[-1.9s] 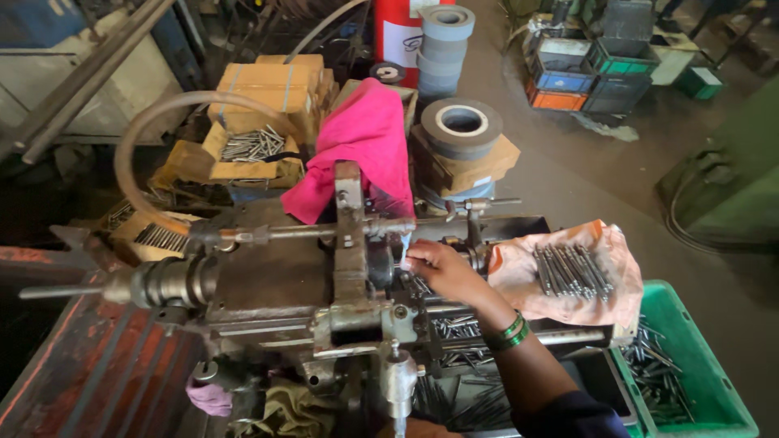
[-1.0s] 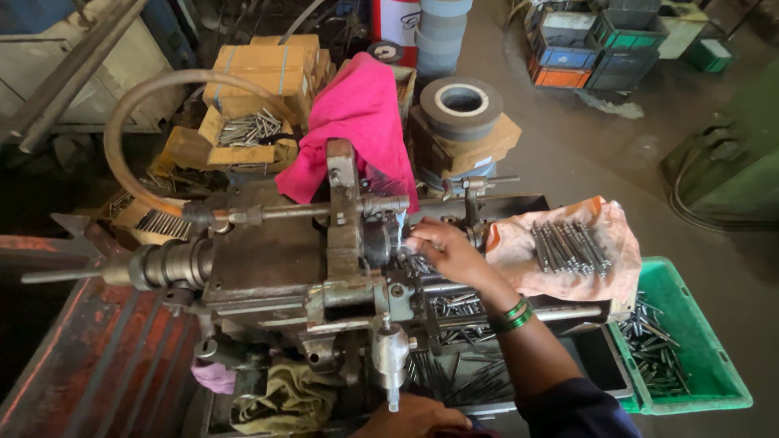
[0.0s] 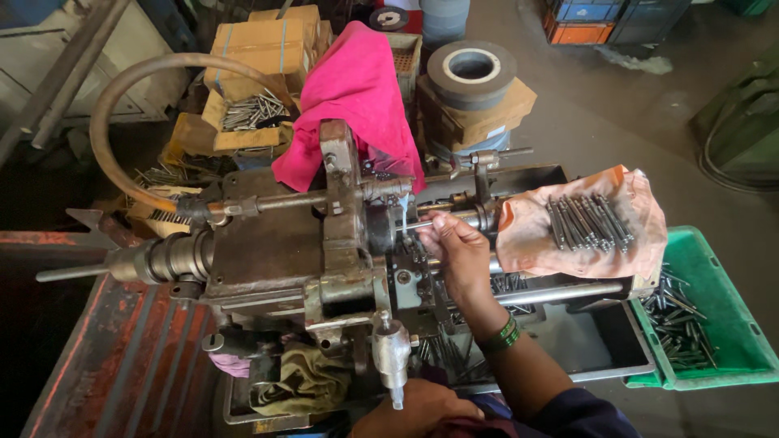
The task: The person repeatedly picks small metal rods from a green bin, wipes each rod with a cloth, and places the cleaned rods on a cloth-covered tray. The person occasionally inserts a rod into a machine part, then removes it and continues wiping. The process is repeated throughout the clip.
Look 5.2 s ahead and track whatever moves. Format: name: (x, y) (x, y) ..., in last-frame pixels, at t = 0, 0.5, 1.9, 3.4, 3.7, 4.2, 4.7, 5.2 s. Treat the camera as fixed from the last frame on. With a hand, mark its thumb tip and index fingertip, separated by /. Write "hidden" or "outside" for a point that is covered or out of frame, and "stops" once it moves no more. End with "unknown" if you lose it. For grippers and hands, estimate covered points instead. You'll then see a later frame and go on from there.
maroon cloth: (469, 430) (463, 420) (575, 342) (521, 358) (562, 351) (683, 346) (760, 367) outside
small metal rod: hidden hidden (608, 345) (604, 226) hidden hidden hidden hidden
left hand: (450, 428)/(476, 418) (456, 417)/(478, 411) (538, 340)/(543, 321) (501, 358)/(492, 336) (529, 348)/(538, 321) (651, 340)/(684, 343) (742, 385)/(759, 366) outside
right hand: (441, 221)/(432, 216) (436, 229)/(403, 214) (652, 372)/(652, 357) (600, 200)/(611, 193) (611, 206)/(620, 190) outside outside outside

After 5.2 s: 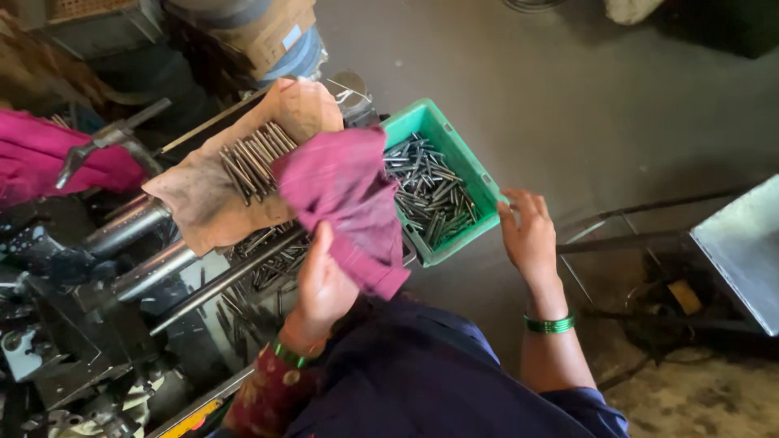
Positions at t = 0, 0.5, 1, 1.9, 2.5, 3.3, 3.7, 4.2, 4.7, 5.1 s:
maroon cloth: (344, 204) (284, 278) (301, 289) (294, 289) (279, 287) (246, 313) (262, 316) (256, 326) (235, 339) (243, 334)
bunch of small metal rods: hidden hidden hidden (436, 214) (283, 289) (239, 316) (263, 322) (255, 340) (236, 342) (244, 337)
left hand: (321, 222)/(359, 190) (234, 316)/(253, 270) (254, 330)/(268, 283) (252, 320)/(277, 276) (254, 315)/(282, 277) (205, 347)/(237, 307) (233, 342)/(262, 305) (223, 350)/(254, 314) (185, 368)/(220, 320) (201, 362)/(232, 324)
right hand: (501, 206)/(507, 192) (444, 220)/(436, 222) (428, 216)/(426, 215) (443, 222)/(446, 214) (294, 305)/(302, 283) (270, 345)/(252, 339) (258, 311)/(250, 304) (241, 315)/(237, 307) (266, 288)/(254, 275) (271, 342)/(271, 323)

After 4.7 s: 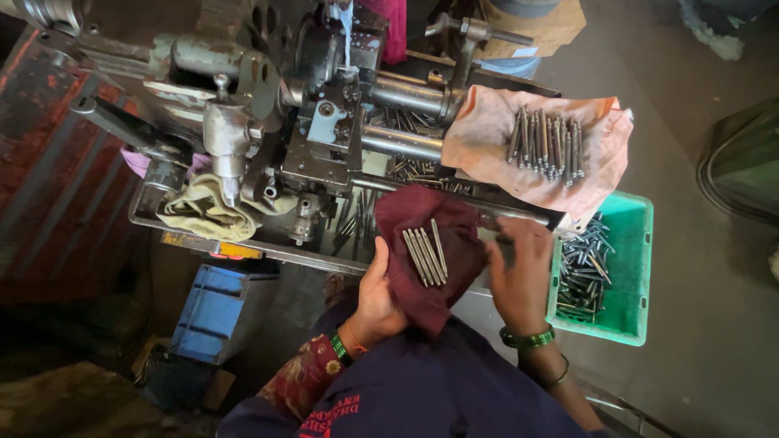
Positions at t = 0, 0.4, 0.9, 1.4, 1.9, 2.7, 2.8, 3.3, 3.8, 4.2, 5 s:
maroon cloth: (426, 252) (427, 253) (430, 249) (415, 249) (419, 253) (404, 250) (410, 252) (424, 256) (403, 267) (374, 255) (359, 241)
bunch of small metal rods: (425, 255) (426, 255) (418, 248) (393, 238) (391, 241) (377, 235) (383, 237) (412, 255) (397, 259) (372, 244) (353, 230)
small metal rod: hidden (441, 247) (432, 255) (436, 277) (576, 153) hidden hidden hidden hidden hidden hidden
small metal rod: hidden hidden hidden hidden hidden hidden hidden hidden (412, 261) (389, 240) (384, 199)
left hand: (377, 238)/(426, 230) (380, 243)/(427, 239) (427, 271)/(418, 238) (407, 251)/(394, 233) (402, 253)/(395, 235) (383, 248)/(383, 232) (387, 247)/(389, 232) (419, 271)/(417, 249) (409, 280)/(404, 257) (384, 264)/(379, 245) (354, 253)/(357, 232)
right hand: (492, 243)/(499, 228) (448, 279)/(458, 266) (447, 284)/(451, 273) (450, 297)/(453, 285) (591, 134)/(592, 128) (589, 247)/(591, 230) (562, 249)/(562, 238) (442, 267)/(441, 252) (417, 264)/(419, 255) (393, 243)/(390, 227) (398, 189)/(385, 186)

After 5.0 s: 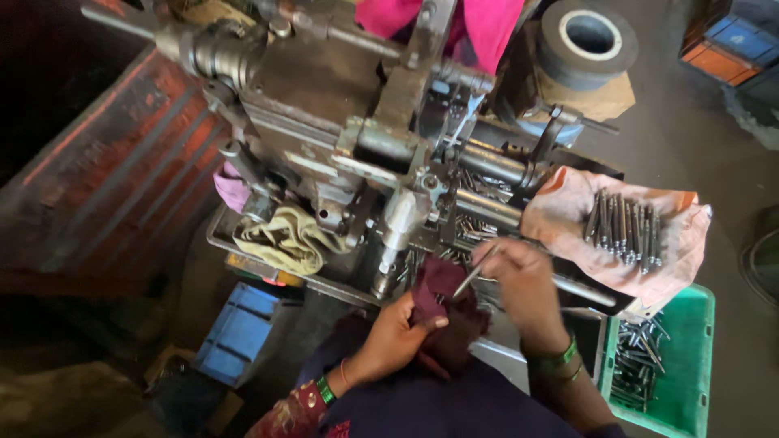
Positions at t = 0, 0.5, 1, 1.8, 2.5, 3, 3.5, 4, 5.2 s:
maroon cloth: (446, 310) (428, 295) (428, 289) (424, 287) (422, 288) (422, 289) (420, 289) (427, 285) (558, 297)
bunch of small metal rods: (441, 298) hidden hidden hidden hidden hidden hidden hidden (541, 295)
small metal rod: (475, 273) (450, 140) (445, 131) (449, 135) (475, 132) (448, 137) hidden hidden hidden
left hand: (441, 323)/(443, 301) (401, 308)/(419, 295) (407, 296)/(422, 286) (405, 302)/(418, 285) (402, 307)/(411, 292) (396, 299)/(402, 291) (397, 280)/(405, 271) (399, 289)/(411, 275) (508, 277)/(560, 275)
right hand: (490, 265)/(478, 260) (451, 140)/(460, 144) (447, 133)/(455, 139) (457, 136)/(459, 136) (510, 142)/(502, 133) (468, 141)/(459, 132) (546, 70)/(531, 8) (546, 77)/(536, 30) (555, 359)/(602, 320)

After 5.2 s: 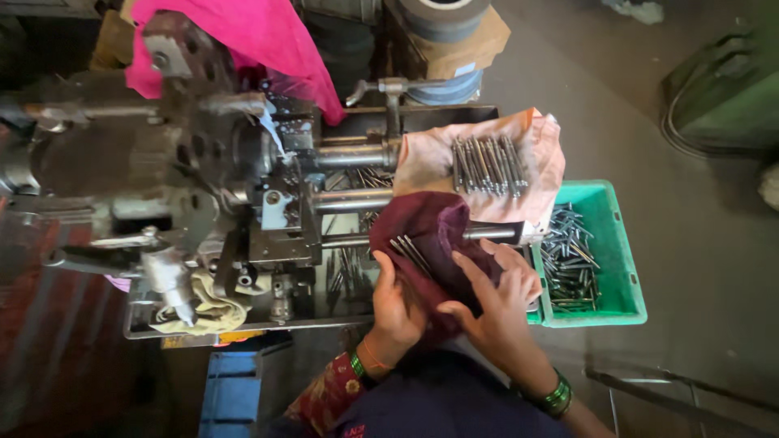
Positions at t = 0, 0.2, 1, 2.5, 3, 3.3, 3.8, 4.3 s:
maroon cloth: (426, 249) (434, 250) (442, 257) (400, 250) (396, 247) (392, 248) (385, 249) (395, 253)
bunch of small metal rods: (411, 254) (429, 257) (444, 271) (394, 261) (385, 251) hidden hidden hidden
small metal rod: hidden hidden hidden hidden (402, 258) (404, 259) (486, 198) hidden
small metal rod: hidden hidden hidden hidden hidden (380, 250) (368, 250) (396, 267)
left hand: (375, 251)/(423, 229) (386, 257)/(435, 236) (424, 276)/(447, 266) (385, 263)/(391, 245) (389, 259)/(393, 244) (392, 255)/(385, 239) (374, 255)/(368, 239) (388, 265)/(391, 255)
right hand: (439, 305)/(459, 255) (440, 320)/(453, 271) (467, 297)/(469, 276) (421, 281)/(426, 267) (419, 274)/(422, 261) (423, 275)/(426, 263) (507, 216)/(512, 212) (441, 253)/(439, 245)

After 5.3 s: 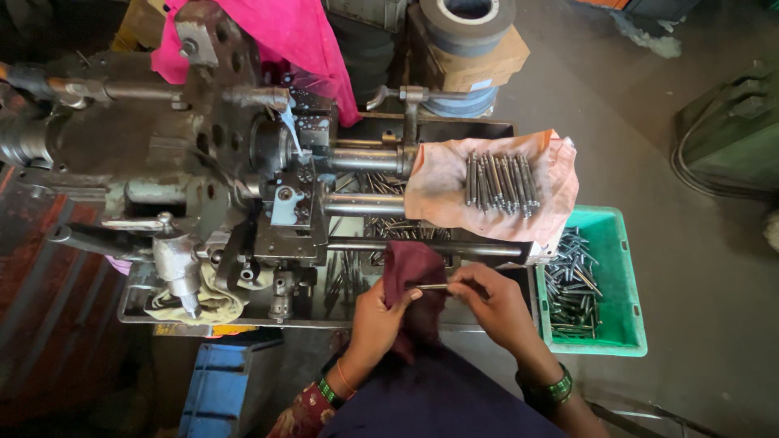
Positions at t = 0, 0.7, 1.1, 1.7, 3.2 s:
maroon cloth: (414, 286) (382, 261) (384, 290) outside (236, 363)
small metal rod: (432, 287) (536, 274) (517, 303) hidden hidden
left hand: (418, 293)/(410, 283) (384, 293)/(379, 279) (361, 317)/(366, 285) outside/(110, 427) (190, 397)/(208, 373)
right hand: (455, 290)/(457, 283) (517, 287)/(518, 279) (503, 301)/(496, 297) (482, 297)/(485, 294) (467, 203)/(459, 192)

